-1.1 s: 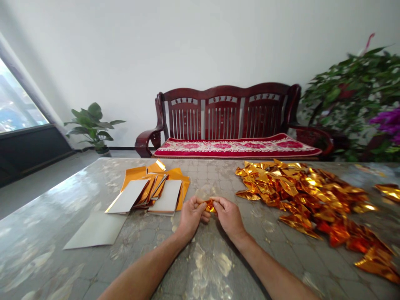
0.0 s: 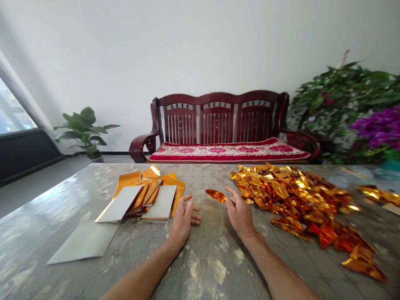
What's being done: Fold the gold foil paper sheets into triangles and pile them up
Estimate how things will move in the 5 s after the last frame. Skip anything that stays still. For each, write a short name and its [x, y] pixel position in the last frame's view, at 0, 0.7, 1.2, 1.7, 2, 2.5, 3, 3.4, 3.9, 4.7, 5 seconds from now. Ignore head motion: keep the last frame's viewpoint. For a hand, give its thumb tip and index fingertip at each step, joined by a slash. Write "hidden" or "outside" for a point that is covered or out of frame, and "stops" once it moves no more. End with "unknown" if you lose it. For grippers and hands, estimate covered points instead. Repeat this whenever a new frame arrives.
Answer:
folded gold foil ingot: [216, 196] [262, 185] [261, 187] hidden hidden hidden hidden hidden hidden hidden hidden
gold foil sheet with white back: [119, 204] [119, 204] [119, 204] [119, 204] [119, 204] [123, 203] [123, 202] [123, 202] [125, 200] [122, 202] [133, 196]
left hand: [194, 200]/[192, 197] [200, 206]/[197, 202] [201, 207]/[198, 203] [177, 190]/[174, 186] [132, 190]/[132, 187] [119, 213]/[117, 212] [117, 212]/[114, 220] [117, 210]/[114, 218] [127, 201]/[121, 197] [123, 206]/[121, 214] [135, 199]/[132, 206]
right hand: [229, 198]/[226, 188] [262, 191]/[263, 182] [261, 190]/[262, 184] [227, 204]/[220, 200] [222, 209]/[215, 206] stops

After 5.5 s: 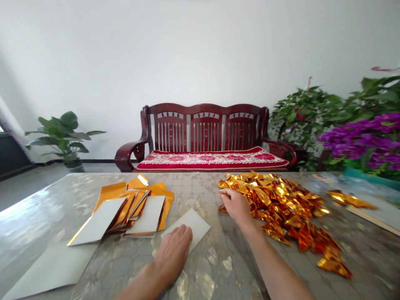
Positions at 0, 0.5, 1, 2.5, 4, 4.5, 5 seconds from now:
gold foil sheet with white back: [188, 231] [188, 229] [187, 228] [184, 240] stops
folded gold foil ingot: [223, 184] [223, 184] [221, 178] [188, 218] [189, 222] [190, 225] [190, 219]
left hand: [188, 237]/[189, 242] [191, 238]/[193, 243] [191, 237]/[194, 241] [184, 218]/[186, 218] [188, 216]/[183, 222] [191, 218]/[184, 223] [188, 215]/[185, 219]
right hand: [225, 195]/[218, 191] [227, 186]/[224, 187] [225, 185]/[221, 187] [195, 216]/[191, 217] [193, 218]/[191, 218] [194, 220]/[190, 220] [198, 212]/[193, 215]

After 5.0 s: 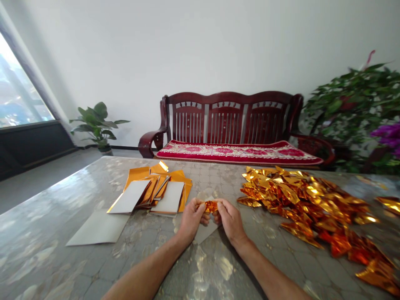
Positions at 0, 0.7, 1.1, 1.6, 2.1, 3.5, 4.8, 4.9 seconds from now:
gold foil sheet with white back: [206, 225] [206, 225] [206, 225] [206, 225] [206, 225] [206, 225] [214, 207] [219, 200]
folded gold foil ingot: [211, 207] [211, 206] [210, 207] [210, 206] [210, 204] [277, 190] hidden hidden
left hand: [208, 202]/[204, 206] [207, 201]/[206, 207] [207, 200]/[206, 209] [207, 201]/[205, 208] [206, 199]/[205, 204] [201, 211]/[205, 209] [202, 210]/[203, 205] [210, 221]/[211, 219]
right hand: [219, 201]/[212, 203] [218, 202]/[215, 207] [216, 200]/[214, 207] [216, 201]/[211, 201] [218, 199]/[213, 196] [275, 190]/[279, 183] [226, 205]/[222, 204] [232, 201]/[228, 200]

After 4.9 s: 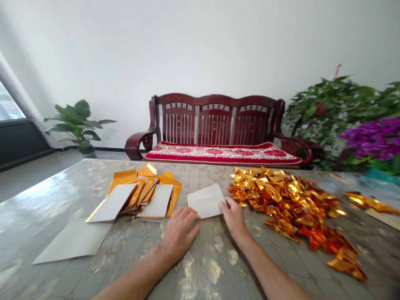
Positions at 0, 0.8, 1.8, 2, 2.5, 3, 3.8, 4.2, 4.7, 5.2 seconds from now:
gold foil sheet with white back: [206, 202] [197, 204] stops
left hand: [198, 223]/[200, 221] [184, 201]/[190, 203] [186, 216]/[191, 209] [191, 218]/[195, 219] [190, 213]/[189, 221] [188, 211]/[186, 218] [187, 212]/[186, 217] [187, 212]/[185, 217] [186, 213]/[192, 207] [195, 224]/[201, 216]
right hand: [221, 202]/[217, 201] [215, 209]/[205, 213] [208, 214]/[206, 218] [206, 218]/[204, 220] [208, 212]/[209, 217] [210, 210]/[212, 216] [209, 210]/[214, 215] [208, 210]/[214, 215] [208, 210]/[214, 214] [208, 208]/[214, 210]

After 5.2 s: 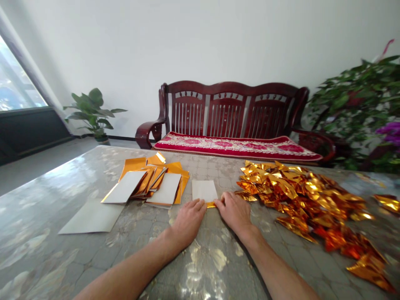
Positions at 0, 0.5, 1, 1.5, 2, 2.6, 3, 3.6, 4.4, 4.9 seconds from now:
left hand: [202, 214]/[208, 207] [196, 214]/[202, 207] [194, 217]/[197, 215] [202, 215]/[208, 207] [201, 206]/[208, 193] [206, 210]/[208, 205] [200, 205]/[203, 206] [198, 201]/[194, 208] stops
right hand: [216, 200]/[222, 202] [215, 202]/[221, 199] [220, 197]/[223, 200] [222, 196]/[220, 193] [214, 207]/[208, 197] [212, 203]/[215, 208] [215, 206]/[215, 206] [217, 201]/[220, 208] stops

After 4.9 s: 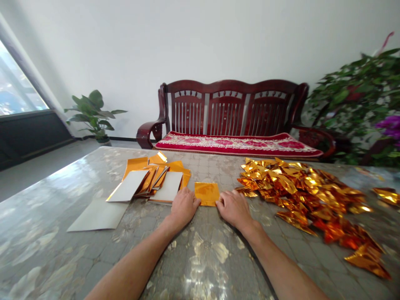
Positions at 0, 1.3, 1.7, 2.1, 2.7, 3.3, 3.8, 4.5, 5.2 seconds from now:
left hand: [198, 199]/[194, 203] [204, 216]/[207, 211] [196, 218]/[198, 216] [201, 218]/[203, 219] [207, 219]/[210, 219] [205, 201]/[211, 199] [205, 200]/[209, 198] [203, 198]/[202, 203] [204, 198]/[199, 206]
right hand: [219, 201]/[222, 204] [214, 200]/[218, 193] [221, 197]/[222, 192] [223, 193]/[226, 198] [222, 197]/[221, 190] [219, 200]/[213, 192] [217, 200]/[218, 204] [219, 200]/[220, 205] [223, 200]/[223, 202]

